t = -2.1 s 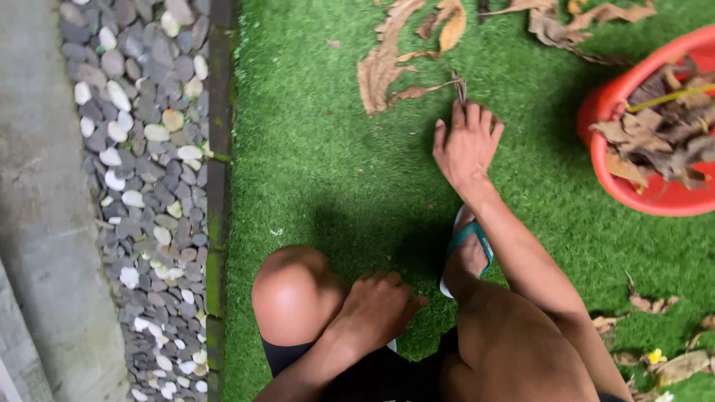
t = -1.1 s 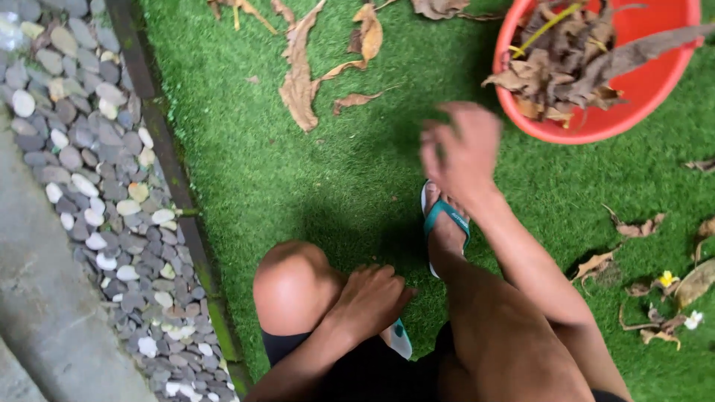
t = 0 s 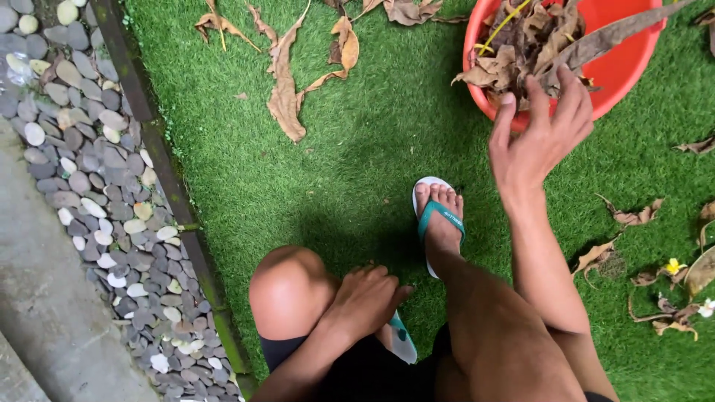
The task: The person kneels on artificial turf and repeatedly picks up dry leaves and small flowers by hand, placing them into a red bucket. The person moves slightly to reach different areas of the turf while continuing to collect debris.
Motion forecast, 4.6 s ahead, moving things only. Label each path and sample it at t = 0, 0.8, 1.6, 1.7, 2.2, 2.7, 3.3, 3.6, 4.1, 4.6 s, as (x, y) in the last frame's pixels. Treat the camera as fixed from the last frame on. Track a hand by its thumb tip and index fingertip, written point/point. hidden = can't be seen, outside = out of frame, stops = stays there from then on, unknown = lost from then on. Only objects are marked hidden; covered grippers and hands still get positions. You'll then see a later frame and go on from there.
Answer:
red bucket: (564, 47) (564, 47) (564, 47) (564, 47) (564, 47) (564, 47) (564, 47) (564, 47) (564, 47) (555, 30)
twisted orange-tan leaf: (347, 49) (353, 67) (620, 62) (628, 28) (551, 25) (577, 20) stops
small oval tan leaf: (334, 53) (334, 53) (334, 53) (334, 53) (334, 53) (334, 53) (372, 74) (430, 59) hidden hidden
left hand: (410, 289)/(390, 293) (394, 275)/(377, 285) (414, 289)/(393, 292) (413, 290)/(392, 292) (410, 287)/(390, 292) (409, 289)/(389, 294) (389, 290)/(373, 296) (395, 290)/(377, 297) (406, 289)/(386, 294) (409, 301)/(391, 304)
right hand: (508, 93)/(522, 80) (347, 90)/(346, 73) (594, 96)/(599, 79) (590, 71)/(611, 42) (500, 64)/(523, 37) (527, 85)/(537, 53) (370, 104)/(369, 81) (412, 108)/(412, 91) (471, 103)/(495, 100) (491, 94)/(493, 82)

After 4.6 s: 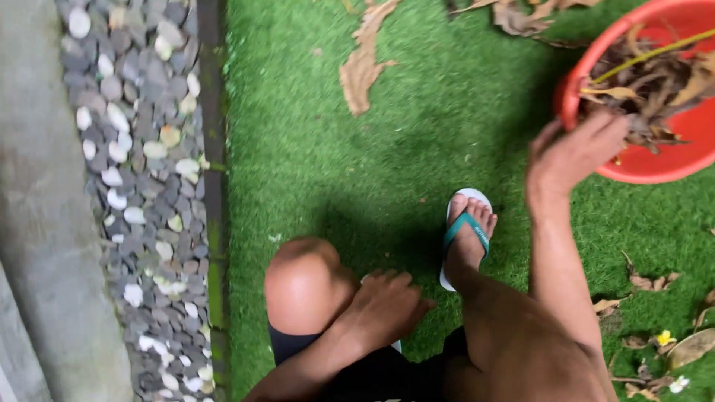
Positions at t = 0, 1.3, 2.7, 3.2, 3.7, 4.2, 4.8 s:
red bucket: (654, 92) (263, 78) stops
large long tan leaf: (360, 67) (360, 67) (364, 38) (281, 86) (271, 89) stops
small curved leaf scrap: hidden hidden (355, 78) (355, 78) (355, 78) (372, 75) (213, 34)
left hand: (436, 306)/(412, 303) (385, 337)/(385, 334) (390, 280)/(374, 277) (374, 286)/(363, 284) (377, 284)/(366, 281) (383, 285)/(370, 281) (377, 285)/(365, 284)
right hand: (578, 132)/(589, 121) (302, 157)/(305, 144) (369, 57)/(372, 45) (280, 114)/(260, 109) (369, 70)/(356, 58) (381, 84)/(374, 82) (318, 60)/(314, 57)

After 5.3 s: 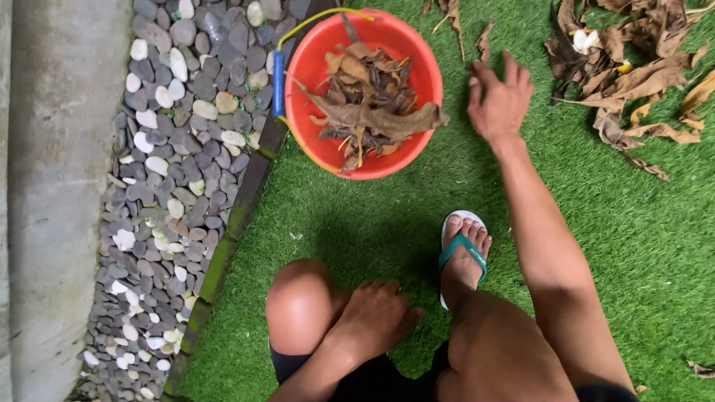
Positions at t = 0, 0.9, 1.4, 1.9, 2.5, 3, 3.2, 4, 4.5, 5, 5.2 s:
forked brown leaf with yellow stem: (450, 11) (450, 11) (450, 11) (468, 29) (402, 56) (392, 68) (392, 68) hidden hidden hidden hidden
slender curved brown leaf: hidden hidden hidden (500, 41) (500, 41) (500, 41) (503, 39) (382, 84) stops
left hand: (421, 313)/(402, 308) (426, 315)/(405, 308) (431, 285)/(410, 287) (436, 291)/(417, 290) (424, 305)/(408, 303) (422, 300)/(404, 297) (423, 302)/(404, 298) (415, 314)/(399, 309) (418, 314)/(399, 309) (423, 309)/(406, 305) (425, 308)/(406, 304)
right hand: (474, 80)/(475, 65) (474, 103)/(464, 100) (438, 55)/(446, 32) (458, 77)/(462, 57) (445, 128)/(439, 107) (466, 82)/(478, 63) (477, 82)/(489, 61) (466, 109)/(468, 96) (464, 108)/(475, 81) (439, 142)/(451, 115) (426, 139)/(431, 133)

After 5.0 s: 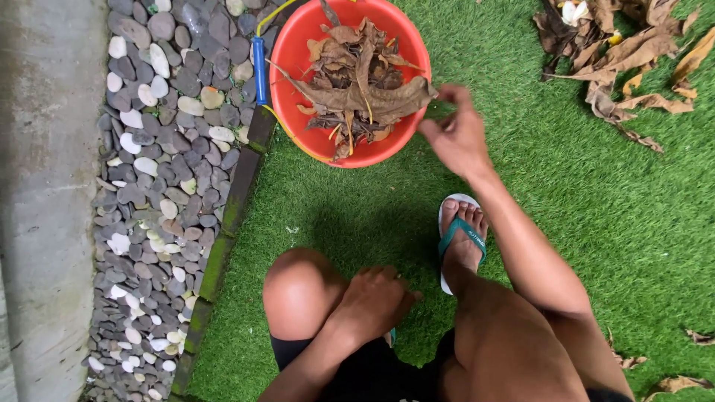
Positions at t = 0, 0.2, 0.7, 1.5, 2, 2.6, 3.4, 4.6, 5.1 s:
red bucket: (350, 80) (350, 82) (447, 24) (443, 46) (443, 8) stops
white flower: (574, 12) (574, 12) (574, 12) (574, 12) (574, 12) outside outside stops
broad pointed brown leaf: (628, 55) (628, 55) (628, 55) (628, 55) (628, 55) (628, 55) (620, 59) (597, 5) outside
left hand: (419, 295)/(403, 292) (421, 294)/(402, 292) (429, 301)/(409, 296) (427, 318)/(410, 314) (453, 245)/(434, 248) (490, 292)/(480, 286) (468, 278)/(441, 267) (466, 268)/(439, 263) (461, 265)/(436, 259)
right hand: (425, 125)/(436, 97) (413, 123)/(417, 117) (489, 72)/(496, 75) (510, 137)/(509, 136) (559, 36)/(568, 21) (600, 12)/outside (563, 106)/(571, 82) (599, 63)/(595, 60) (573, 38)/(567, 28)

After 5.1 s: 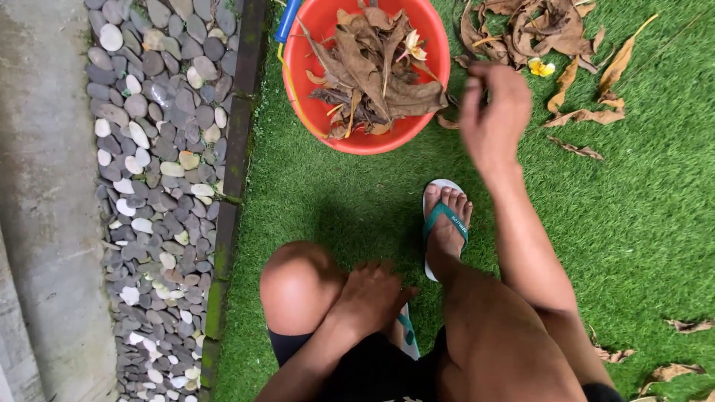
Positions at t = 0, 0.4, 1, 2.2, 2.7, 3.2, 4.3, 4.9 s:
wide curled brown leaf: hidden (494, 86) (444, 38) (396, 48) stops
yellow flower: (541, 68) (541, 68) (541, 68) (515, 37) (383, 125) stops
thin curved tan leaf: (447, 122) (447, 122) (447, 122) (447, 122) (447, 122) (471, 73) (380, 81) (380, 81)
dark brown leaf: (473, 68) (473, 68) (473, 68) (473, 68) (473, 68) (473, 68) (473, 68) (479, 43)
right hand: (473, 85)/(466, 78) (495, 134)/(487, 118) (471, 72)/(468, 57) (494, 86)/(505, 54) (476, 135)/(456, 128) (465, 115)/(469, 97) (468, 114)/(477, 99) (463, 102)/(472, 79)

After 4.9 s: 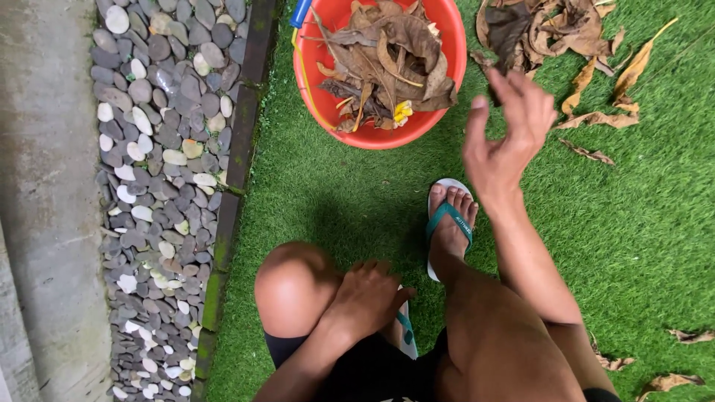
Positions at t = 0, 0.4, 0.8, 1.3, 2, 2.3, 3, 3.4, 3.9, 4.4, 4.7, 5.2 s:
dark brown leaf: (506, 33) (385, 69) (389, 46) (389, 46) (389, 46) (389, 46) (389, 46) (389, 46) (389, 46) (389, 46) hidden hidden
crumpled brown leaf: (516, 43) (516, 43) (516, 43) (520, 66) (506, 82) (507, 82) (404, 45) (404, 45) (404, 45) (404, 45) (404, 45) hidden
withered grey-brown leaf: hidden (498, 78) (498, 78) (498, 78) (498, 78) (498, 78) (484, 78) (480, 79) (487, 81) (508, 68) (447, 50) (414, 71)
right hand: (483, 96)/(495, 72) (393, 131)/(401, 112) (499, 94)/(511, 77) (505, 111)/(517, 96) (505, 101)/(508, 101) (506, 90)/(502, 90) (473, 99)/(464, 83) (475, 99)/(478, 92) (487, 99)/(484, 92) (513, 99)/(524, 76) (460, 81)/(453, 65) (498, 94)/(494, 87)

